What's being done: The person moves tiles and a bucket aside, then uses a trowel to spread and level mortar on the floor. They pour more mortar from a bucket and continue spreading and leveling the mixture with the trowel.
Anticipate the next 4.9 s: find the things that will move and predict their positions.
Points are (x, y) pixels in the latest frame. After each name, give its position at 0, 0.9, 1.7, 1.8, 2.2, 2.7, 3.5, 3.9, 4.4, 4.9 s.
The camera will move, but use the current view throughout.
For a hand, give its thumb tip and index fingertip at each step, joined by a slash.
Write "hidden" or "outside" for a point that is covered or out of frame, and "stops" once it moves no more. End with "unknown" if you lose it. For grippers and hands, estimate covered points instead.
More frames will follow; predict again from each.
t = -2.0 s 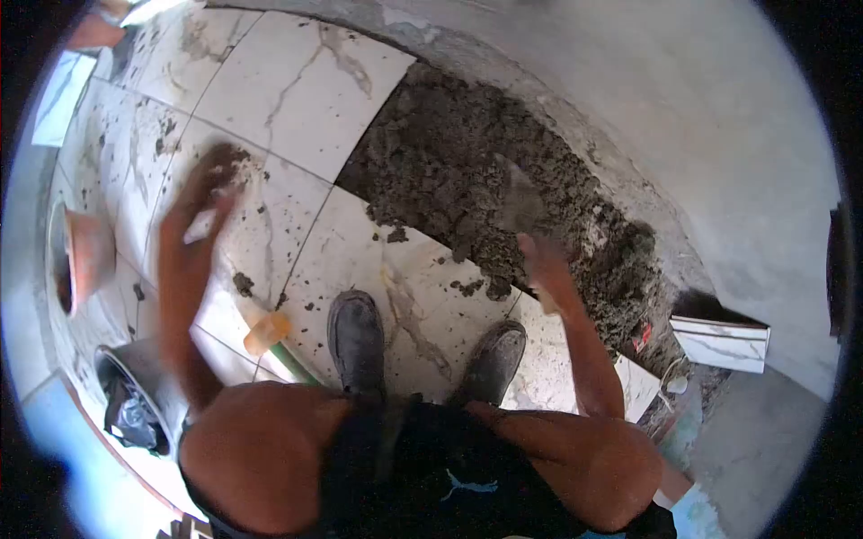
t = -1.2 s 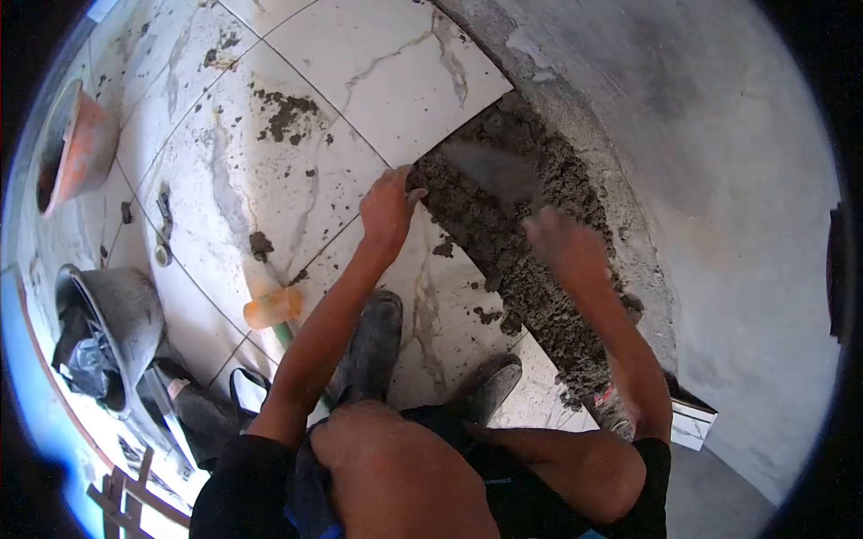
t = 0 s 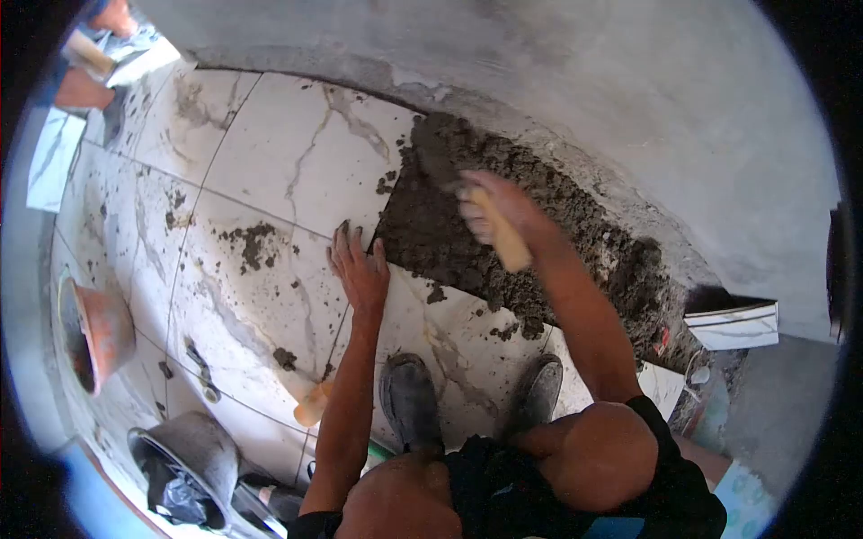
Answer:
metal trowel with wooden handle: (461, 191) (486, 194) (557, 239) (553, 230) (553, 239) (600, 216) (521, 183) (498, 153) (482, 146) (493, 191)
left hand: (377, 242)/(359, 230) (382, 244)/(363, 228) (380, 243)/(360, 228) (382, 243)/(361, 227) (380, 243)/(361, 228) (385, 243)/(364, 228) (382, 243)/(361, 228) (383, 244)/(362, 228) (399, 213)/(374, 194) (388, 257)/(361, 242)
right hand: (466, 171)/(468, 197) (504, 188)/(496, 204) (563, 237)/(550, 243) (564, 239)/(558, 247) (571, 259)/(567, 240) (605, 234)/(602, 213) (532, 201)/(537, 175) (510, 177)/(510, 155) (494, 164)/(497, 148) (487, 216)/(488, 197)

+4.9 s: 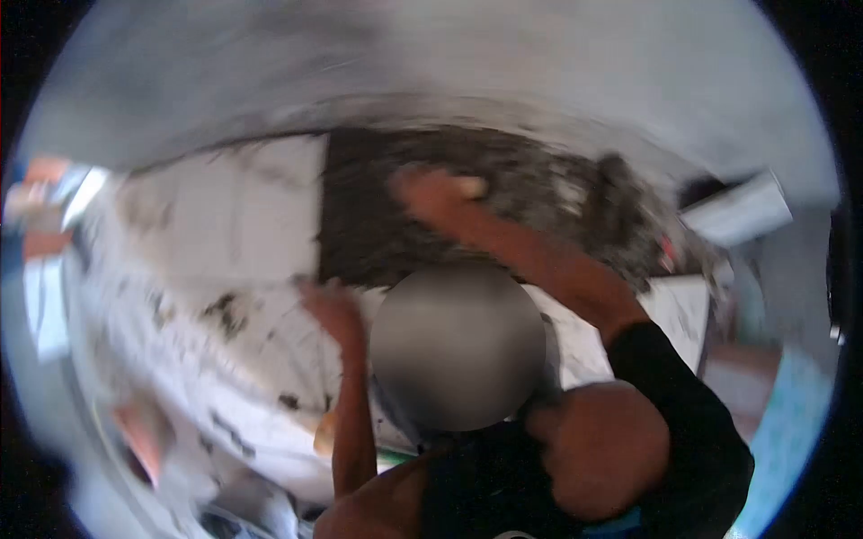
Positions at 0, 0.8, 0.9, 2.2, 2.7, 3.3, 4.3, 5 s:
metal trowel with wooden handle: (409, 179) (483, 233) (504, 218) (536, 223) (421, 240) (430, 192) (521, 225) (541, 249)
left hand: (336, 282)/(307, 278) (288, 293)/(270, 281) (290, 320)/(269, 310) (366, 328)/(349, 314) (363, 329)/(346, 314) (366, 328)/(347, 314) (372, 326)/(353, 311) (372, 324)/(354, 308)
right hand: (412, 205)/(406, 187) (492, 265)/(498, 248) (507, 256)/(516, 245) (549, 233)/(551, 217) (426, 237)/(434, 254) (425, 182)/(427, 200) (532, 222)/(528, 233) (552, 265)/(561, 252)

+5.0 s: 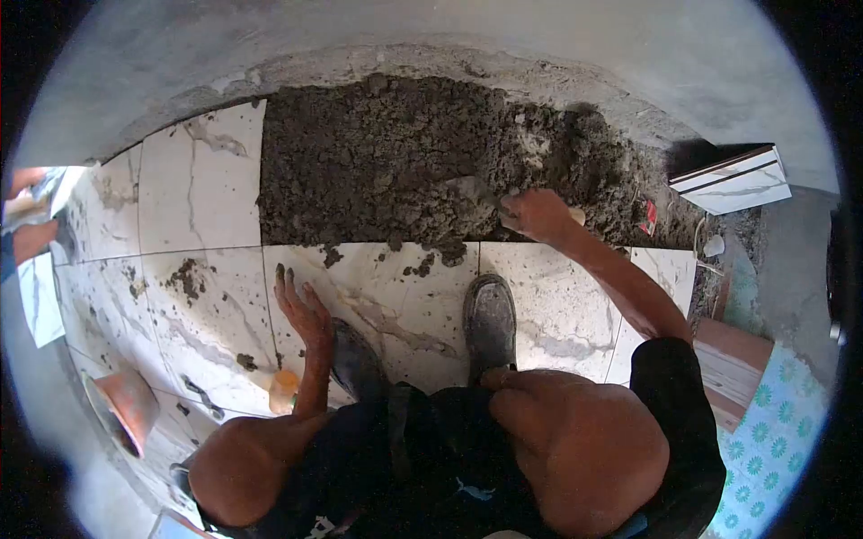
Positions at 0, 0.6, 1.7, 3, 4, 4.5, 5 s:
metal trowel with wooden handle: (492, 203) (578, 203) (469, 176) (517, 237) (492, 225) (491, 225) (474, 224)
right hand: (504, 221)/(517, 207) (577, 232)/(588, 229) (467, 172)/(465, 190) (522, 234)/(526, 257) (510, 236)/(523, 231) (511, 234)/(522, 229) (494, 241)/(503, 233)

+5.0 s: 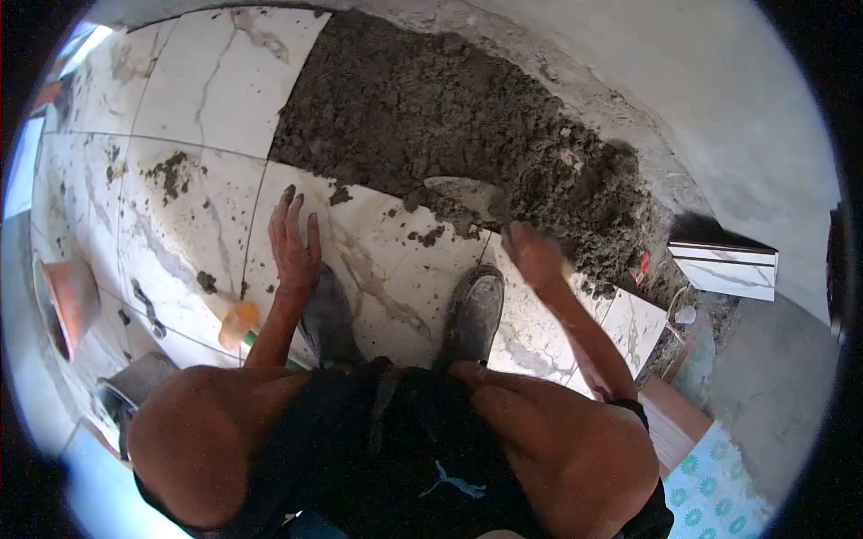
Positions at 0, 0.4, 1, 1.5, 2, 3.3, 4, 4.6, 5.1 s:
metal trowel with wooden handle: (494, 213) (453, 179) (395, 175) (357, 162) (381, 115) (442, 222) (476, 242) (515, 261) (482, 256)
left hand: (311, 216)/(299, 195) (307, 218)/(296, 195) (304, 217)/(290, 196) (315, 220)/(299, 202) (414, 251)/(423, 224) (365, 163)/(359, 129) unknown
right hand: (507, 236)/(519, 232) (467, 211)/(477, 201) (413, 193)/(427, 186) (381, 173)/(385, 161) (385, 117)/(395, 142) (453, 222)/(440, 241) (490, 243)/(475, 259) (526, 270)/(511, 275) (492, 255)/(487, 278)

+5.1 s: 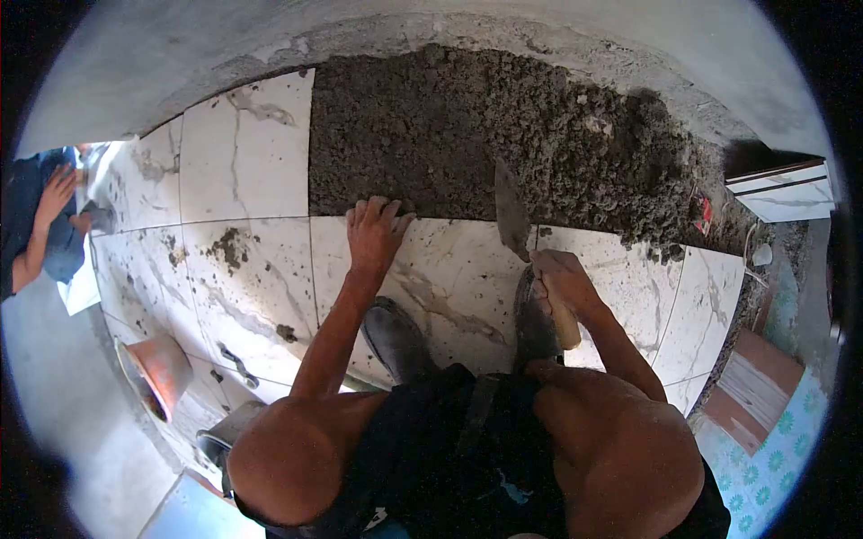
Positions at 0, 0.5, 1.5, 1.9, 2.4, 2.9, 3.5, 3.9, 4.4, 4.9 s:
metal trowel with wooden handle: (527, 255) (541, 272) (533, 201) (478, 196) (391, 140) (320, 129) (486, 130) (530, 150) (540, 138) (574, 186)
left hand: (407, 217)/(395, 203) (430, 198)/(414, 182) (368, 247)/(349, 229) (380, 262)/(368, 241) (383, 267)/(371, 245) stops
right hand: (536, 252)/(537, 275) (547, 286)/(549, 300) (530, 198)/(527, 220) (484, 190)/(488, 213) (402, 137)/(408, 156) (323, 120)/(331, 135) (486, 125)/(489, 143) (534, 145)/(533, 163) (545, 130)/(544, 149) (580, 181)/(578, 202)

